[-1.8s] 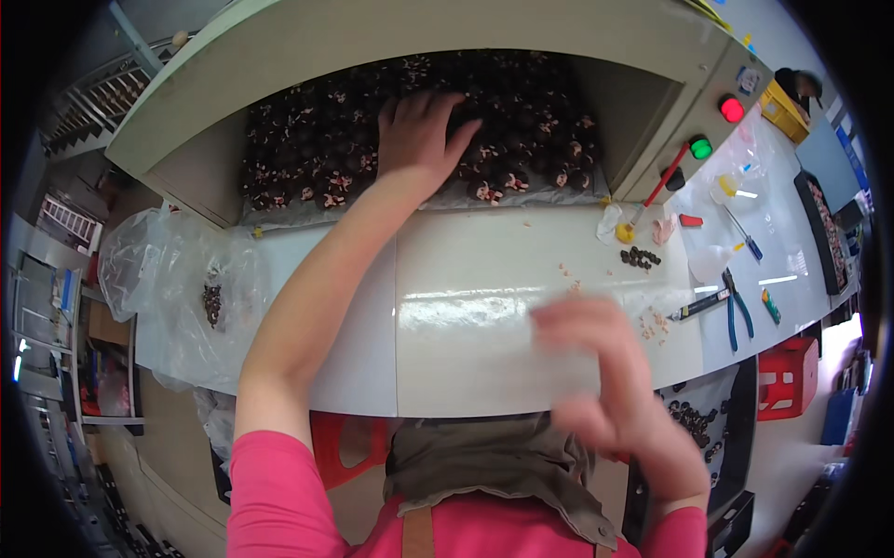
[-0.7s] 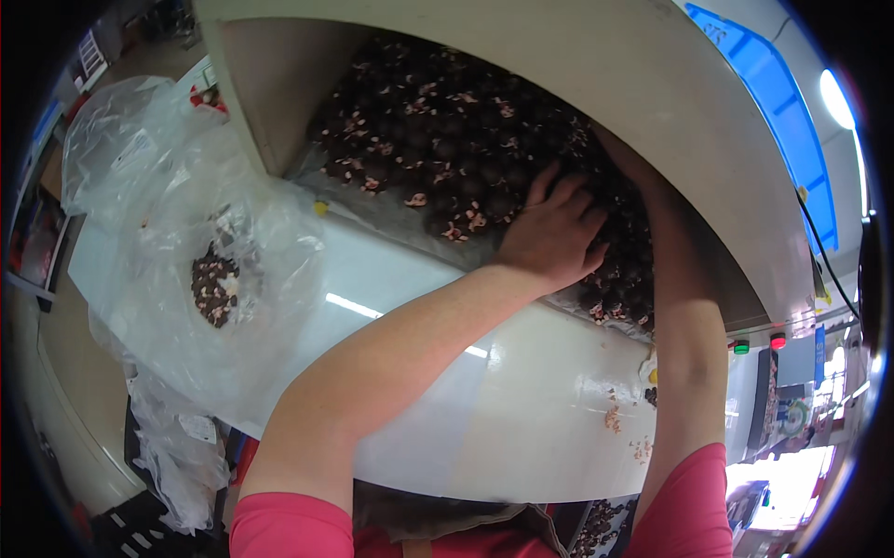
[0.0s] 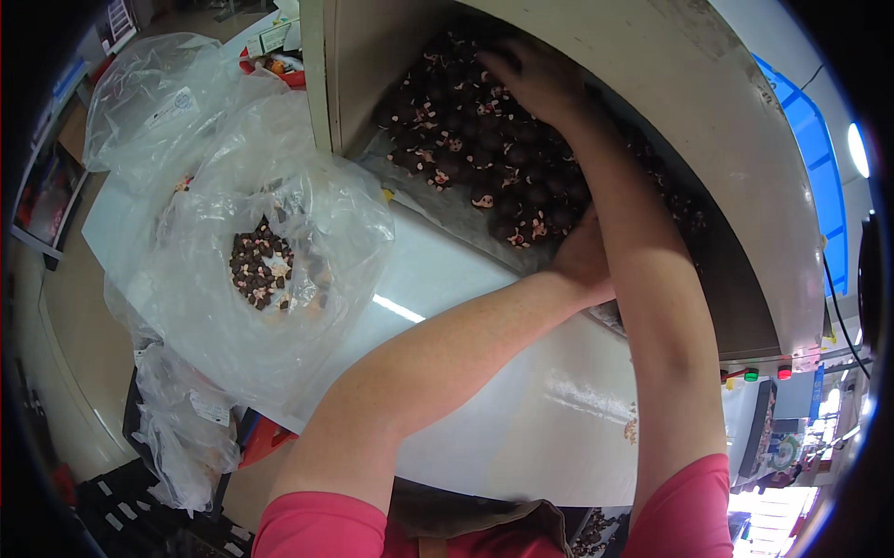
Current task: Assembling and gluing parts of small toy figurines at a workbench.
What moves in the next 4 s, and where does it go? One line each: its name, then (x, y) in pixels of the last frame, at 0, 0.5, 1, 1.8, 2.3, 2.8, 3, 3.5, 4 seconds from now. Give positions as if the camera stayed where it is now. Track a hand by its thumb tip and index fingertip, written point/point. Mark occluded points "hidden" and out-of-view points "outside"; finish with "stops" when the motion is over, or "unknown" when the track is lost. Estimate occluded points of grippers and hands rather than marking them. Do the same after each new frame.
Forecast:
brown-haired toy figurine with red bib: hidden hidden hidden (671, 483) (634, 523) (604, 530) (601, 530) (596, 530) (569, 535)
small dark brown toy figurine: hidden hidden hidden (626, 454) (613, 460) (668, 408) (698, 382) hidden hidden
small dark brown toy figurine: hidden hidden hidden (628, 386) (628, 386) (630, 380) (662, 349) hidden hidden
left hand: (645, 260)/(652, 229) (626, 239)/(626, 217) (626, 239)/(617, 216) (664, 278)/(674, 270) (606, 473)/(620, 454) (660, 419)/(673, 401) (691, 392)/(702, 377) (648, 462)/(666, 433) (552, 540)/(571, 522)
right hand: (490, 55)/(510, 34) (614, 106)/(619, 97) (665, 190)/(670, 174) (677, 474)/(680, 461) (642, 519)/(639, 509) (609, 528)/(608, 518) (607, 527)/(605, 518) (600, 531)/(602, 516) (562, 548)/(582, 528)

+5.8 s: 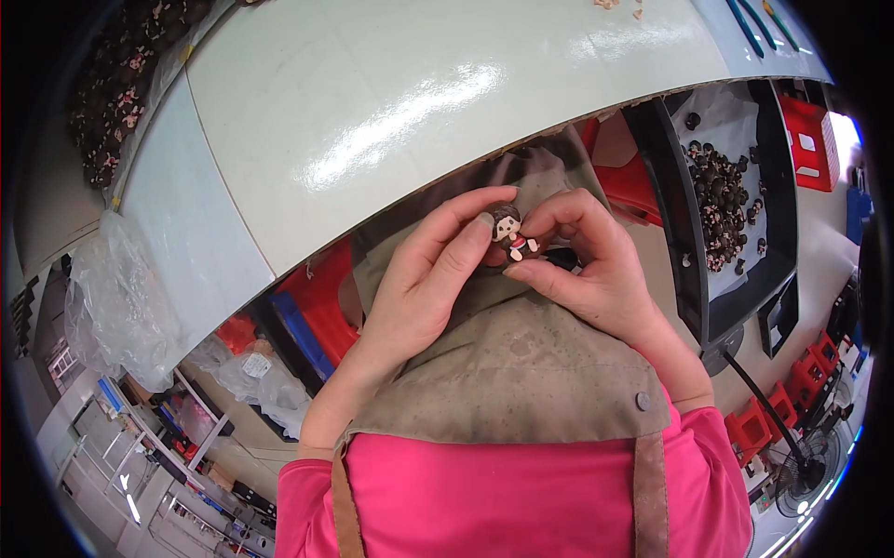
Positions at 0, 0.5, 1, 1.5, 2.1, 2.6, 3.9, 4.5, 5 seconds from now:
brown-haired toy figurine with red bib: (511, 233) (513, 236) (522, 226) (516, 230) (505, 232) (498, 231) (509, 237) (551, 241) (512, 206)
left hand: (477, 218)/(510, 192) (482, 243)/(510, 191) (497, 246)/(508, 169) (492, 244)/(512, 183) (485, 234)/(503, 182) (477, 220)/(494, 184) (476, 214)/(491, 185) (538, 215)/(541, 182) (535, 226)/(520, 189)
right hand: (515, 275)/(530, 229) (514, 270)/(531, 235) (528, 267)/(546, 226) (526, 271)/(544, 231) (518, 265)/(536, 230) (508, 265)/(523, 188) (505, 282)/(504, 198) (562, 250)/(580, 219) (555, 218)/(562, 208)

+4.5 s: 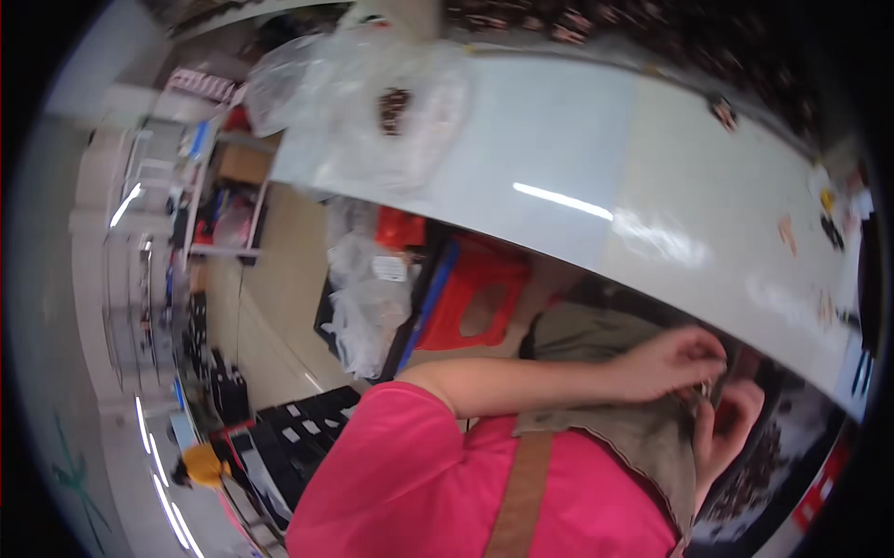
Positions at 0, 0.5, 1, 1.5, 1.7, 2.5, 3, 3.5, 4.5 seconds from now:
brown-haired toy figurine with red bib: (698, 389) (690, 352) (698, 356) (682, 362) (689, 361) (673, 343) (689, 354) (689, 356) (698, 373)
left hand: (711, 369)/(717, 353) (702, 374)/(707, 347) (706, 383)/(709, 359) (683, 380)/(699, 351) (688, 380)/(706, 352) (675, 348)/(686, 322) (692, 333)/(704, 329) (682, 383)/(710, 320) (690, 395)/(714, 337)
right hand: (696, 399)/(722, 389) (698, 379)/(708, 377) (705, 378)/(708, 377) (693, 379)/(698, 373) (694, 378)/(694, 372) (675, 371)/(677, 365) (730, 384)/(733, 374) unknown

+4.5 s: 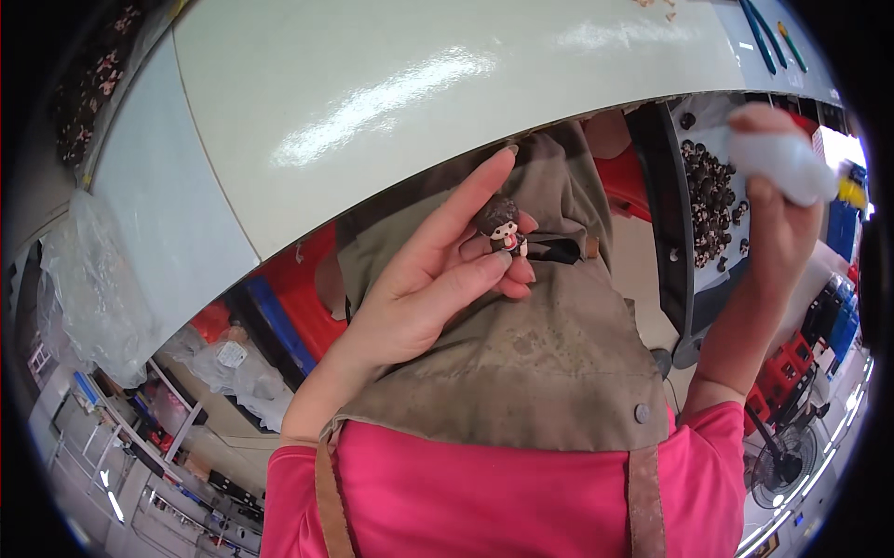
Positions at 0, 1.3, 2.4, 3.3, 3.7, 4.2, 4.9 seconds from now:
brown-haired toy figurine with red bib: (503, 227) (510, 233) (524, 250) (522, 249) (524, 250) (526, 257) (557, 234)
white glue bottle with yellow nozzle: (782, 165) (659, 258) (631, 261) (627, 262) (630, 264) (633, 267) (770, 55)
left hand: (509, 271)/(495, 160) (511, 273)/(509, 172) (525, 287)/(533, 195) (525, 288)/(537, 197) (527, 289)/(538, 199) (520, 287)/(542, 210) (554, 265)/(553, 172)
right hand: (736, 172)/(746, 113) (657, 332)/(662, 232) (624, 304)/(646, 242) (624, 315)/(644, 239) unknown

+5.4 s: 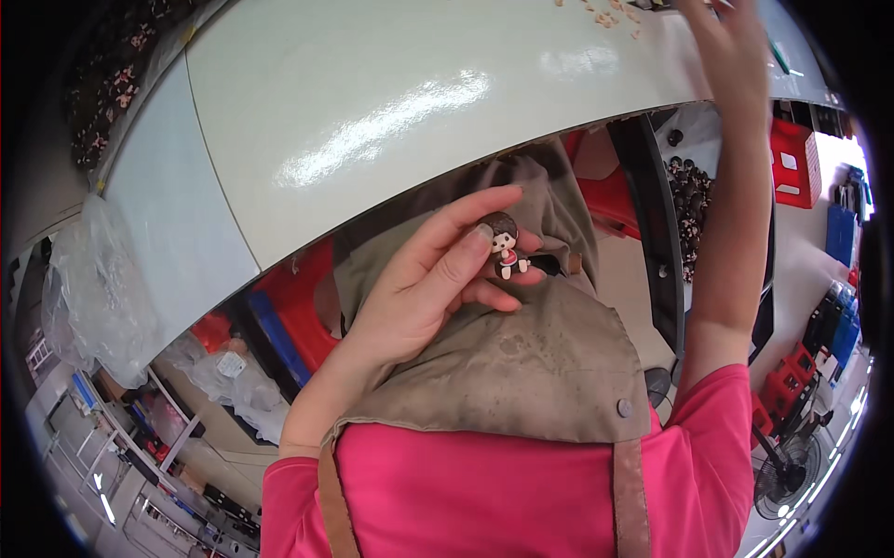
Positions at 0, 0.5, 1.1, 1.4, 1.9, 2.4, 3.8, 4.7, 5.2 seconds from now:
brown-haired toy figurine with red bib: (503, 244) (495, 230) (485, 235) (489, 232) (492, 229) (492, 229) (496, 230) (501, 226) (472, 270)
left hand: (479, 231)/(510, 189) (478, 224)/(498, 183) (467, 227)/(492, 192) (468, 225)/(496, 187) (472, 222)/(499, 185) (473, 220)/(498, 192) (467, 206)/(500, 184) (477, 205)/(499, 172) (453, 270)/(492, 199)
right hand: outside (525, 268)/(530, 243) (514, 267)/(512, 247) (514, 265)/(521, 241) (524, 265)/(529, 249) (518, 262)/(511, 253) (514, 259)/(530, 235) (512, 265)/(516, 195) (726, 146)/(736, 97)

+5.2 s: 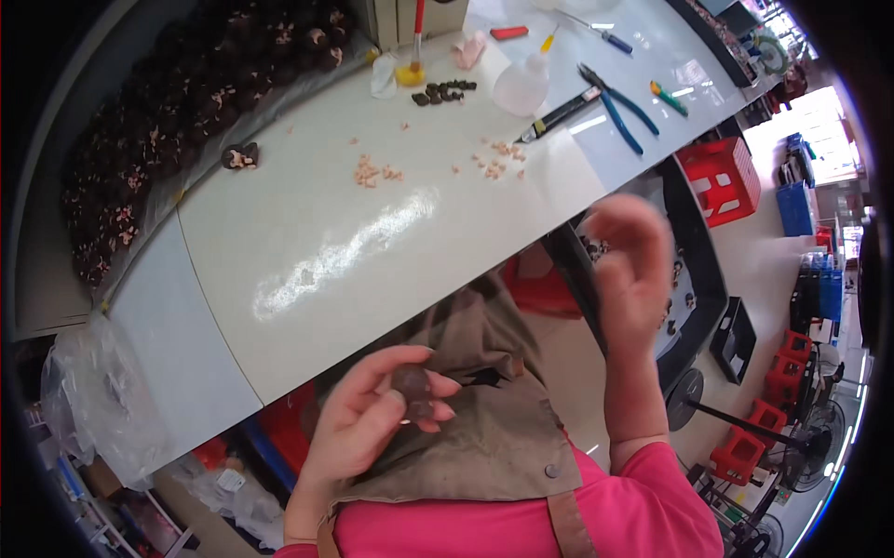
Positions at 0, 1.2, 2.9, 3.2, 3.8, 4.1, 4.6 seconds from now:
brown-haired toy figurine with red bib: (412, 392) (318, 326) (329, 324) (329, 326) (328, 322) (330, 318) hidden
white glue bottle with yellow nozzle: (522, 84) (418, 355) (420, 348) (421, 347) (424, 345) (420, 347) (412, 351)
left hand: (399, 394)/(421, 343) (292, 327)/(313, 289) (316, 331)/(322, 291) (317, 333)/(323, 292) (316, 333)/(324, 288) (319, 330)/(322, 285) unknown
right hand: (588, 257)/(595, 210) (460, 393)/(514, 296) (457, 390)/(504, 298) unknown

